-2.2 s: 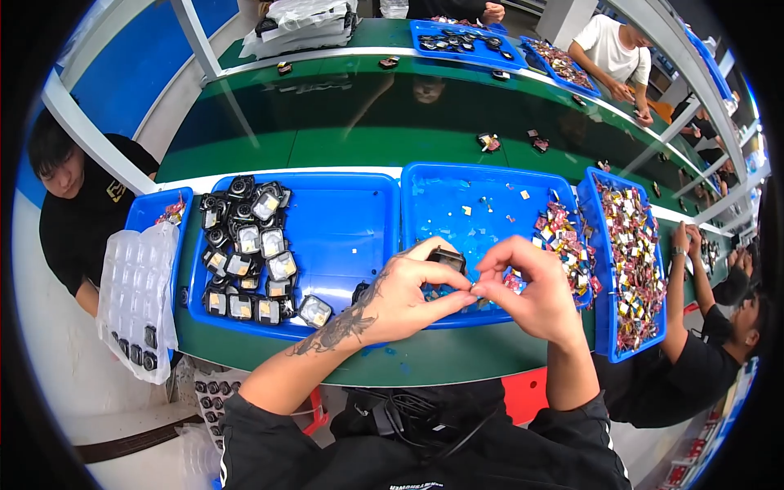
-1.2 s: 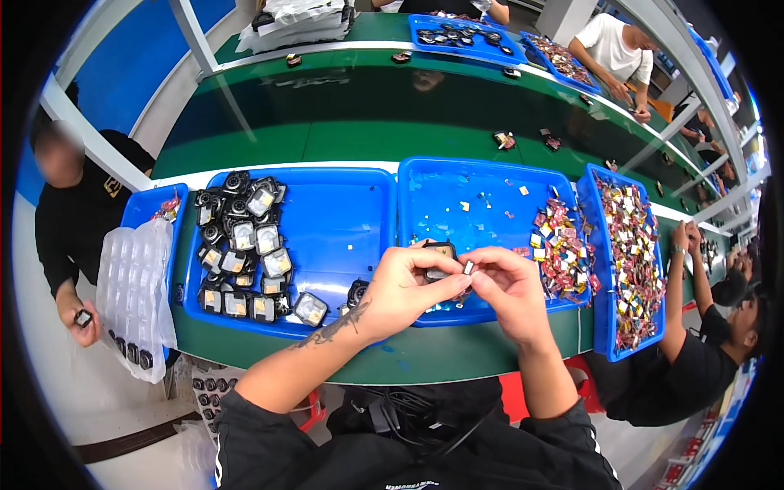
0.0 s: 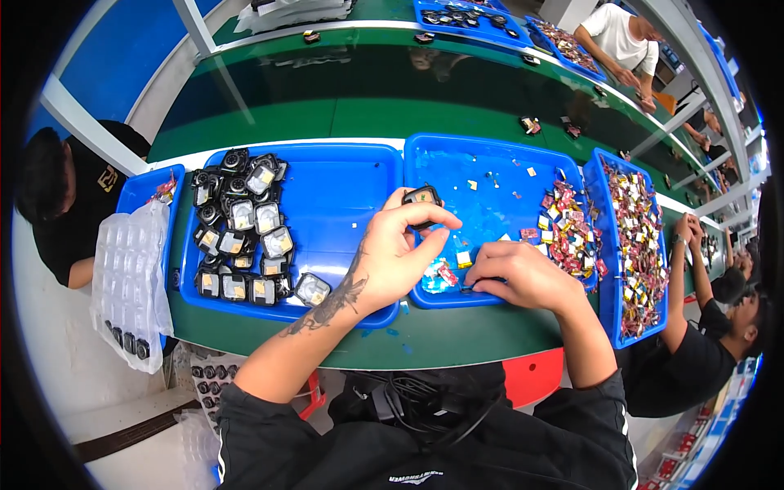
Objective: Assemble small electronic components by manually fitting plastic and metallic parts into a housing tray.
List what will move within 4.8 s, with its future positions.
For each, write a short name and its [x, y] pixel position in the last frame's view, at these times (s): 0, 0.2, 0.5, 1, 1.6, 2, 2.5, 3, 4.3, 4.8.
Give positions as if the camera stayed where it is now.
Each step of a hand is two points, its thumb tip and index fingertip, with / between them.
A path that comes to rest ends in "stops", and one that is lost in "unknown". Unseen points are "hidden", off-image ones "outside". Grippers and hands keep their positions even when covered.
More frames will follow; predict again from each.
black smartwatch housing: [421, 202] [427, 206] [439, 217] [434, 215] [444, 228] [446, 228] [447, 232] [439, 228] stops
red circuit board with wired battery and speaker: [448, 274] [448, 274] [448, 274] [445, 280] [479, 270] [506, 257] [519, 272] [470, 249] [455, 259] [449, 266]
left hand: [440, 235]/[452, 223] [443, 241]/[456, 231] [438, 248]/[461, 243] [435, 246]/[457, 240] [461, 267]/[460, 252] [464, 266]/[466, 255] [462, 270]/[463, 260] [461, 258]/[463, 248] [469, 260]/[473, 245] [459, 244]/[471, 237]
right hand: [481, 290]/[475, 283] [479, 291]/[470, 285] [480, 298]/[471, 292] [458, 292]/[472, 286] [480, 249]/[474, 259] [485, 263]/[484, 247] [485, 266]/[488, 253] [478, 258]/[480, 241] [478, 256]/[485, 234] [472, 274]/[478, 230]

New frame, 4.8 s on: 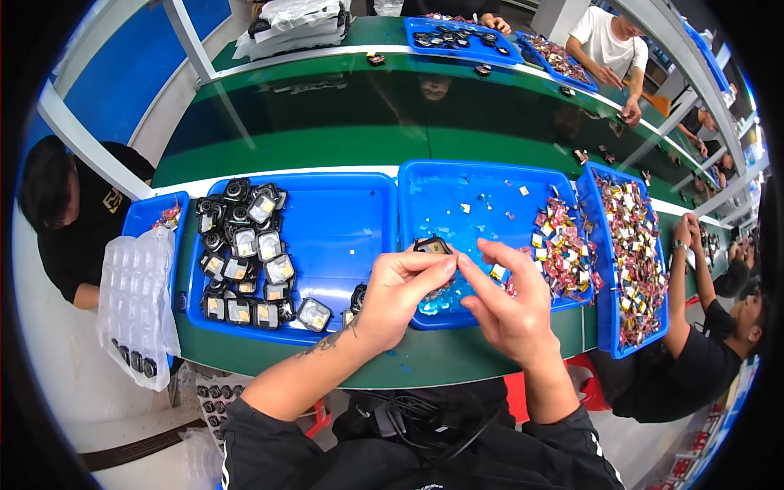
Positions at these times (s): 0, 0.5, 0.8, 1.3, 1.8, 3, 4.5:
red circuit board with wired battery and speaker: [441, 289] [459, 294] [459, 293] [455, 287] [448, 284] [451, 294] [461, 298]
left hand: [451, 267]/[463, 260] [457, 276]/[468, 272] [459, 282]/[466, 272] [458, 282]/[461, 274] [454, 277]/[457, 268] [452, 273]/[456, 276] [465, 280]/[466, 286]
right hand: [465, 295]/[467, 254] [471, 287]/[478, 258] [471, 290]/[480, 267] [470, 287]/[477, 279] [465, 289]/[474, 284] [466, 292]/[476, 279] [473, 292]/[466, 273]

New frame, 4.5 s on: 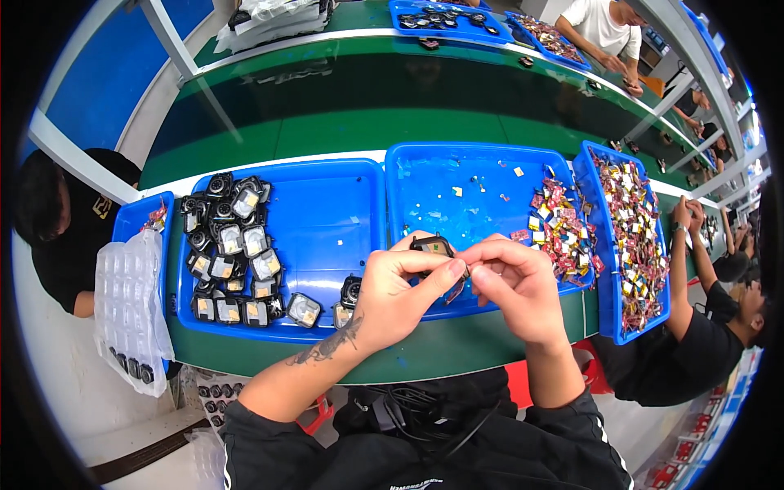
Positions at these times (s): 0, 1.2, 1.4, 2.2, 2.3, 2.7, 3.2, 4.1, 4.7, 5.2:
black smartwatch housing: [432, 247] [449, 234] [462, 241] [464, 241] [465, 241] [471, 248] [452, 231] [453, 254] [469, 257] [459, 238]
red circuit board with wired battery and speaker: [456, 288] [480, 279] [475, 276] [460, 284] [460, 284] [455, 283] [480, 263] [445, 294] [476, 289] [455, 280]
left hand: [459, 268]/[461, 275] [442, 252]/[443, 211] [451, 262]/[454, 221] [453, 270]/[458, 226] [453, 271]/[460, 227] [449, 267]/[460, 230] [438, 259]/[452, 234] [457, 274]/[464, 259] [462, 285]/[474, 264] [448, 261]/[450, 219]
right hand: [468, 280]/[461, 260] [487, 282]/[487, 259] [474, 270]/[475, 255] [467, 257]/[470, 248] [468, 257]/[470, 249] [464, 260]/[497, 248] [474, 271]/[484, 271] [483, 300]/[486, 279] [481, 277]/[484, 264] [464, 262]/[466, 254]

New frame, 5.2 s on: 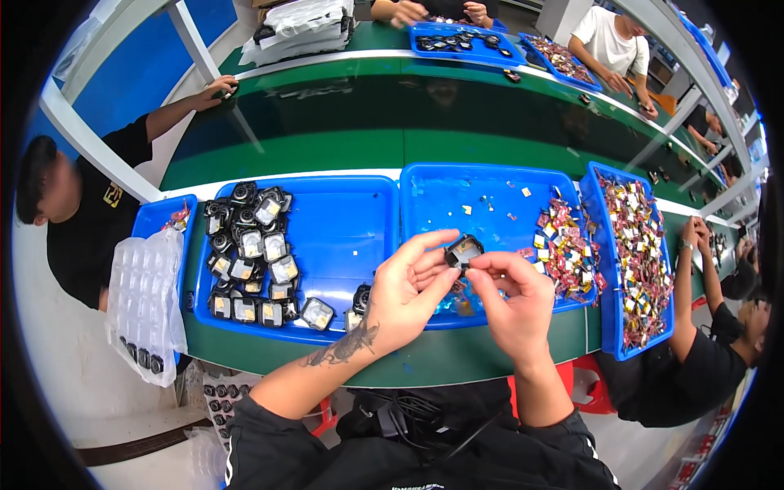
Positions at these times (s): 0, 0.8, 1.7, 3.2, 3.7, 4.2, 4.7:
black smartwatch housing: [464, 252] [477, 269] [455, 259] [463, 282] [465, 286] [460, 262] [434, 248]
red circuit board with wired battery and speaker: [459, 292] [465, 295] [453, 285] [476, 302] [481, 305] [470, 276] [470, 244]
left hand: [453, 273]/[457, 234] [459, 287]/[470, 250] [433, 263]/[423, 246] [452, 297]/[465, 287] [460, 302]/[472, 290] [452, 283]/[441, 231] [438, 270]/[430, 231]
right hand: [468, 275]/[470, 267] [480, 272]/[502, 272] [436, 295]/[443, 275] [495, 301]/[493, 298] [489, 316]/[500, 289] [465, 280]/[472, 262] [471, 248]/[475, 240]

